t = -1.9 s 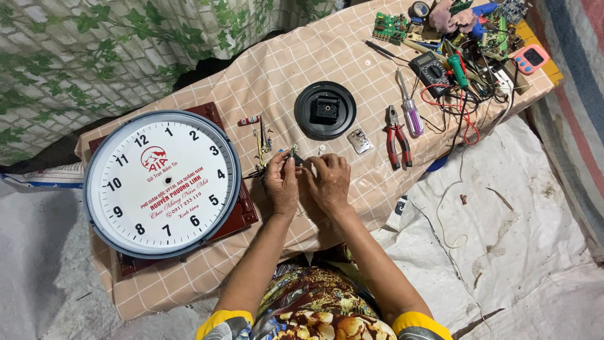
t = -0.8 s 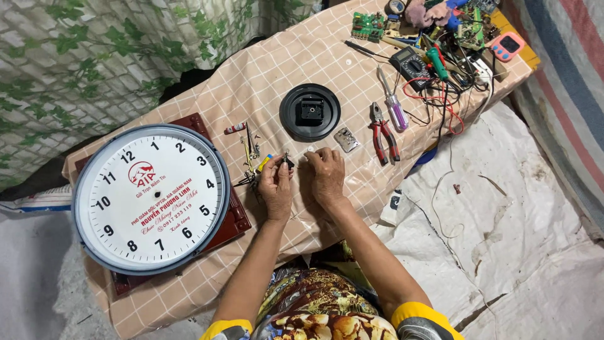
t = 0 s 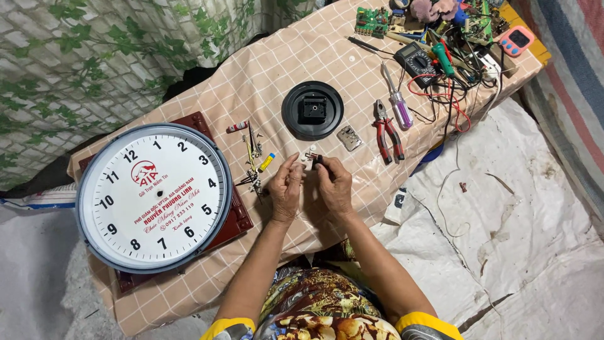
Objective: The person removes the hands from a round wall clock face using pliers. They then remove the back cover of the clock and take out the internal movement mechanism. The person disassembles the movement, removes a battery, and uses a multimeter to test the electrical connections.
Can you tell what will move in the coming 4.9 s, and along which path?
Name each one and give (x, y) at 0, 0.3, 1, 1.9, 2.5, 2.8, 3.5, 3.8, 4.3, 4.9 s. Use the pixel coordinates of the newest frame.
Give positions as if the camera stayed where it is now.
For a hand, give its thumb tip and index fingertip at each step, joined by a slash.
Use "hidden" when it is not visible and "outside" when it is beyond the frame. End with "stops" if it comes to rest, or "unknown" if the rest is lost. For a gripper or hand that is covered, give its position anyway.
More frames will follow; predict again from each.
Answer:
left hand: (299, 167)/(298, 155) (301, 165)/(303, 162) (301, 164)/(303, 167) (307, 172)/(303, 159) (331, 126)/(297, 100) (336, 113)/(304, 104) (318, 125)/(303, 103) (315, 128)/(302, 96) (305, 127)/(293, 110) (300, 127)/(292, 113)
right hand: (316, 166)/(315, 160) (316, 170)/(318, 160) (309, 169)/(314, 157) (324, 161)/(326, 147) (317, 164)/(324, 151) (317, 165)/(323, 153) (318, 164)/(323, 153) (319, 162)/(325, 151) (321, 160)/(327, 150) (331, 153)/(334, 146)

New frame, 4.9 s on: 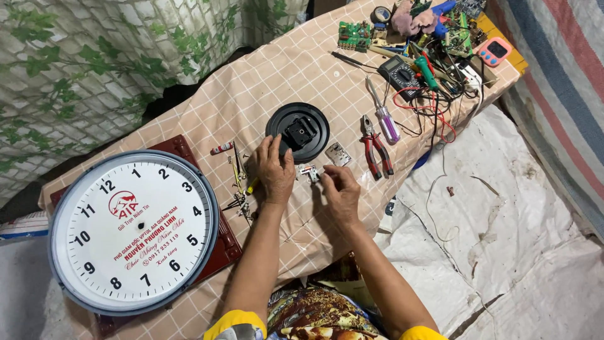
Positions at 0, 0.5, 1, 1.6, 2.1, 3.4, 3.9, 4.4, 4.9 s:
small clock movement coil assembly: (310, 172) (313, 172) (314, 139) (301, 131) (300, 130) (294, 128) stops
left hand: (289, 149)/(281, 135) (304, 152)/(285, 128) (304, 147)/(285, 126) (303, 149)/(287, 127) (302, 150)/(287, 126) (304, 145)/(286, 123) stops
right hand: (322, 175)/(324, 167) (315, 182)/(320, 169) (317, 146)/(323, 134) (305, 140)/(310, 129) (303, 139)/(307, 129) (414, 98)/(413, 93) (402, 77)/(409, 75) (402, 75)/(409, 74) (405, 79)/(410, 73)

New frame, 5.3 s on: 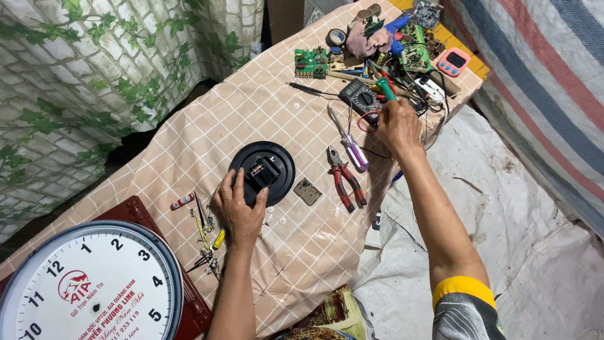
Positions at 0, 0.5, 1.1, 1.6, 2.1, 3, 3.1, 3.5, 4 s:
black multimeter probe: (305, 89) (305, 89) (305, 89) (319, 82) (309, 88) (314, 75) (331, 81) hidden hidden
green-handled soldering iron: (387, 89) (387, 89) (387, 89) (387, 89) (387, 89) (397, 92) (399, 90) (422, 91) (424, 104)
left hand: (267, 189)/(242, 171) (261, 190)/(244, 172) (325, 159)/(319, 144) (339, 93)/(333, 97) (330, 90)/(319, 94) (327, 85)/(327, 86) (337, 84)/(338, 87) (375, 101)/(374, 98) (377, 107)/(377, 107)
right hand: (382, 113)/(385, 112) (391, 146)/(394, 138) (400, 148)/(405, 141) (407, 168)/(409, 163) (419, 164)/(422, 158) (403, 109)/(409, 105) (408, 104)/(412, 106) (435, 104)/(436, 103) (435, 121)/(440, 115)

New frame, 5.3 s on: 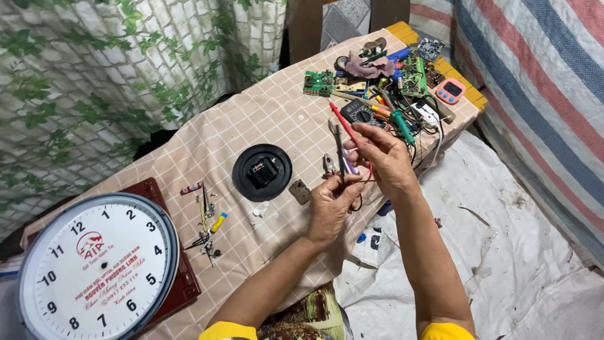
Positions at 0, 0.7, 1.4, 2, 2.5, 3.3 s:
black multimeter probe: (339, 151) (200, 186) (226, 182) (282, 212) (289, 205) (498, 115)
red multimeter probe: (343, 123) (304, 164) (393, 178) hidden hidden (225, 244)
left hand: (365, 183)/(362, 176) (222, 192)/(212, 180) (235, 197)/(235, 185) (284, 220)/(280, 213) (282, 222)/(284, 207) (222, 254)/(235, 221)
right hand: (359, 144)/(355, 124) (315, 180)/(313, 174) (395, 201)/(396, 189) (280, 222)/(276, 222) (279, 221)/(278, 220) (477, 141)/(461, 135)

